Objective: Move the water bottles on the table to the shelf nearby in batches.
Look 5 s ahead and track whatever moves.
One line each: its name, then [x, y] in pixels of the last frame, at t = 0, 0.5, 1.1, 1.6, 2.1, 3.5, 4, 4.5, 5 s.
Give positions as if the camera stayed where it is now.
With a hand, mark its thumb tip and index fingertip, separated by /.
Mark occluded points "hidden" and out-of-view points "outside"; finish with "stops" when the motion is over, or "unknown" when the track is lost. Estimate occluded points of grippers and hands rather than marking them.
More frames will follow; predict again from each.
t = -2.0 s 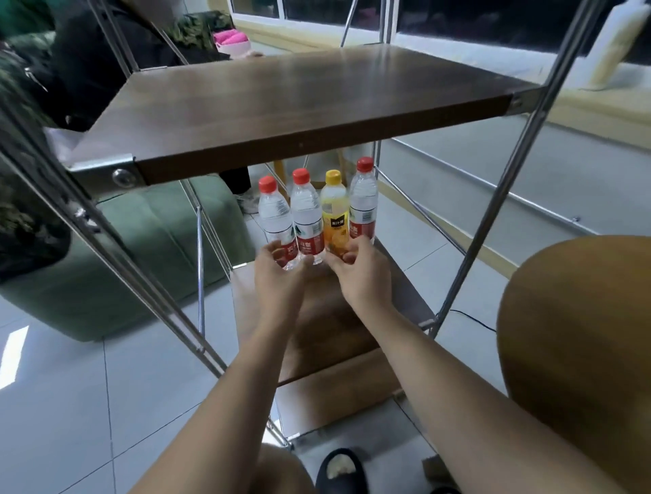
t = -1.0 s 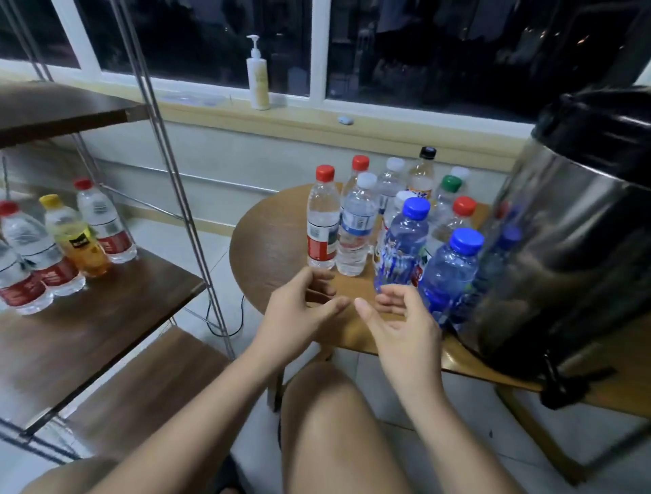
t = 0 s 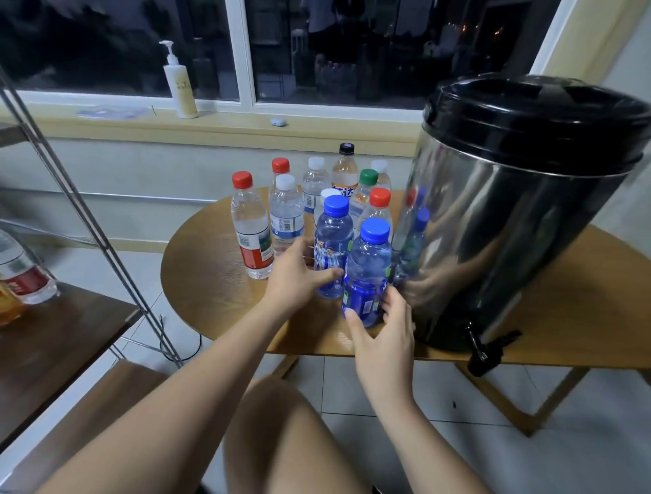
blue sports drink bottle: [333, 247] [308, 276] [210, 285] [63, 295] [27, 312] outside stops
blue sports drink bottle: [367, 272] [355, 278] [261, 278] [120, 272] [69, 288] [30, 271] stops
red-capped water bottle with red and green picture label: [251, 226] [251, 226] [251, 226] [251, 226] [251, 226] [251, 226] [251, 226] [250, 225] [176, 249]
white-capped water bottle with blue label: [286, 212] [286, 212] [286, 212] [286, 212] [286, 212] [286, 212] [286, 212] [283, 222] [216, 242]
left hand: [342, 270]/[319, 242] [309, 307]/[296, 279] [217, 318]/[200, 286] [77, 324]/[53, 308] [39, 331]/[14, 318] [124, 284]/[106, 276] [245, 254]/[224, 237] [266, 248]/[245, 229] [198, 274]/[174, 247]
right hand: [349, 311]/[381, 285] [338, 310]/[366, 282] [244, 316]/[269, 289] [114, 310]/[133, 276] [63, 315]/[84, 284] [129, 265]/[138, 245] [271, 260]/[284, 244] [276, 253]/[296, 240] [213, 268]/[234, 249]

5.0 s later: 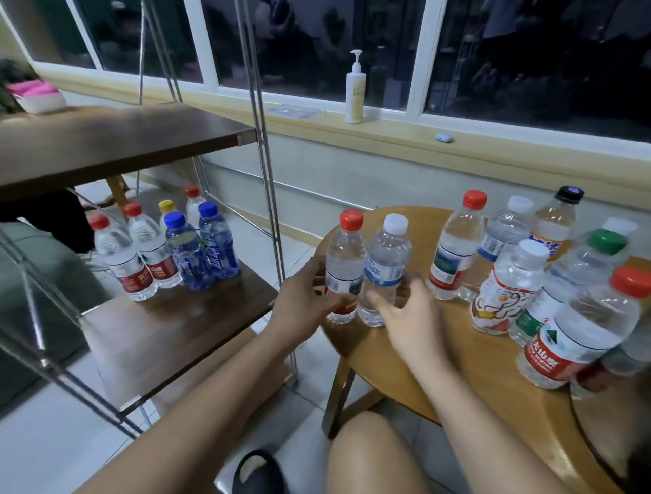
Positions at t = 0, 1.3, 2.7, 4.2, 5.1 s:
red-capped water bottle with red and green picture label: [345, 267] [105, 283] [89, 272] stops
white-capped water bottle with blue label: [384, 270] [156, 264] [156, 258] stops
small white-capped bottle with orange and white label: [508, 288] [508, 288] [508, 288] [504, 293] [402, 303]
red-capped water bottle with red and white label: [580, 330] [580, 330] [580, 330] [580, 330] [454, 302]
left hand: [355, 295]/[337, 260] [129, 291]/[107, 287] [250, 291]/[234, 283] [518, 326]/[488, 293] [401, 334]/[394, 296]
right hand: [369, 293]/[391, 277] [149, 284]/[177, 265] [278, 284]/[294, 279] [505, 374]/[576, 354] [428, 338]/[456, 312]

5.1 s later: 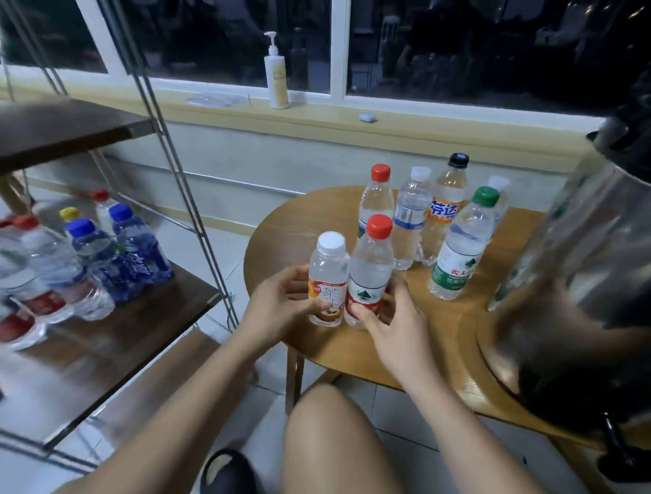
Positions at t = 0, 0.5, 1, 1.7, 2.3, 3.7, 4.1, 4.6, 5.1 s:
small white-capped bottle with orange and white label: [329, 279] [173, 290] [78, 332] [1, 334] outside hidden hidden outside outside
red-capped water bottle with red and white label: [369, 270] [221, 270] [118, 303] [44, 303] [24, 297] [37, 306] stops
red-capped water bottle with red and green picture label: [375, 201] [375, 201] [375, 201] [375, 201] [375, 201] [375, 201] [370, 218] [306, 233] [191, 257]
white-capped water bottle with blue label: [410, 217] [410, 217] [410, 217] [410, 217] [410, 217] [410, 217] [403, 215] [340, 229] [225, 242]
left hand: [329, 307]/[321, 274] [180, 318]/[166, 288] [88, 355]/[62, 337] [20, 353]/outside [36, 332]/outside [376, 251]/[354, 228] [369, 251]/[358, 231] [307, 261]/[295, 236] [197, 292]/[184, 264]
right hand: [354, 307]/[377, 279] [207, 309]/[228, 280] [106, 335]/[124, 298] [53, 330]/[66, 303] [50, 326]/[63, 315] [388, 256]/[415, 241] [397, 245]/[412, 234] [332, 255]/[348, 235] [221, 267]/[231, 252]

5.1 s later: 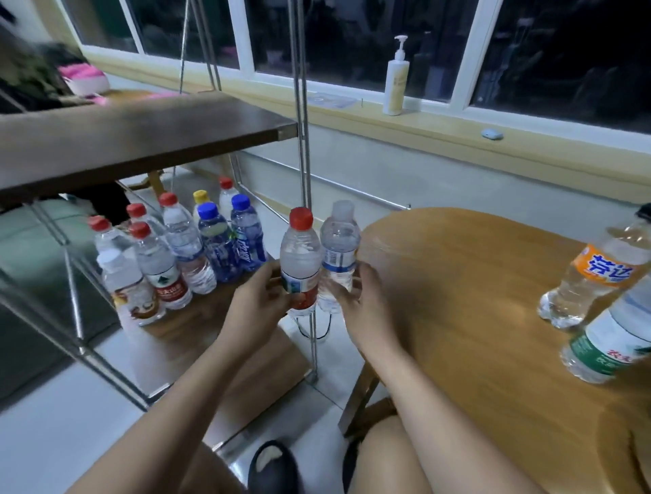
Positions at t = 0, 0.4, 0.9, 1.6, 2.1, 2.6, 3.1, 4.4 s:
red-capped water bottle with red and green picture label: [301, 262] [238, 276] [229, 258] [225, 253] stops
white-capped water bottle with blue label: [339, 255] [271, 266] [258, 249] stops
black-capped Fanta bottle: [598, 268] [598, 268] [598, 268] [598, 268] [598, 268] [598, 268] [598, 265] [370, 273]
green-capped water bottle: [613, 336] [613, 336] [613, 336] [613, 336] [613, 336] [613, 336] [636, 317] [413, 283]
left hand: [300, 298]/[292, 267] [251, 302]/[234, 280] [239, 281]/[222, 266] [251, 286]/[228, 275] [392, 305]/[378, 285] [528, 311]/[511, 287] [602, 309]/[577, 259] [377, 306]/[366, 274]
right hand: [328, 278]/[339, 265] [265, 288]/[279, 273] [252, 267]/[263, 258] [271, 274]/[285, 257] [419, 304]/[435, 286] [568, 357]/[636, 353] [588, 345]/outside [396, 313]/[421, 292]

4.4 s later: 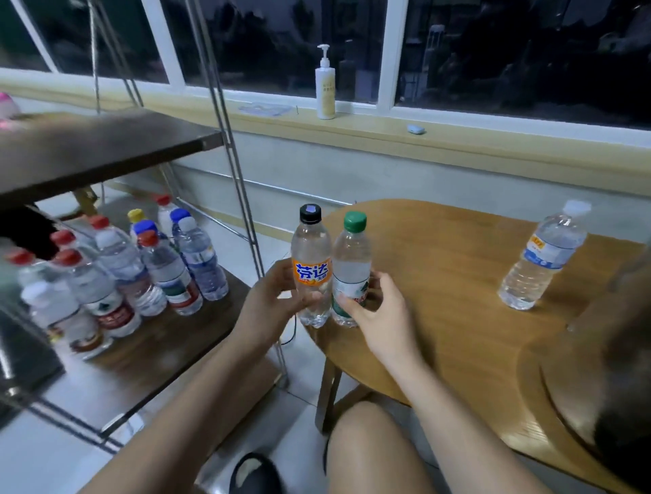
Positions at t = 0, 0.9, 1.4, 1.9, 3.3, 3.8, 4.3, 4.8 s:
black-capped Fanta bottle: [311, 266] [117, 311] [96, 303] [101, 309] stops
green-capped water bottle: [351, 269] [148, 295] [129, 286] [123, 290] stops
white-capped water bottle with blue and yellow label: [544, 255] hidden hidden hidden [533, 254] [467, 259] [272, 294] [110, 359]
left hand: [320, 294]/[308, 267] [140, 325]/[114, 314] [128, 319]/[101, 308] [157, 327]/[130, 327] [299, 314]/[287, 304] [292, 324]/[284, 309] [258, 320]/[241, 286] [164, 353]/[129, 319]
right hand: [339, 299]/[360, 276] [151, 319]/[168, 296] [154, 321]/[156, 303] [216, 313]/[215, 292] [508, 262]/[541, 270] [452, 269]/[479, 271] [283, 314]/[302, 294] [162, 378]/[165, 342]

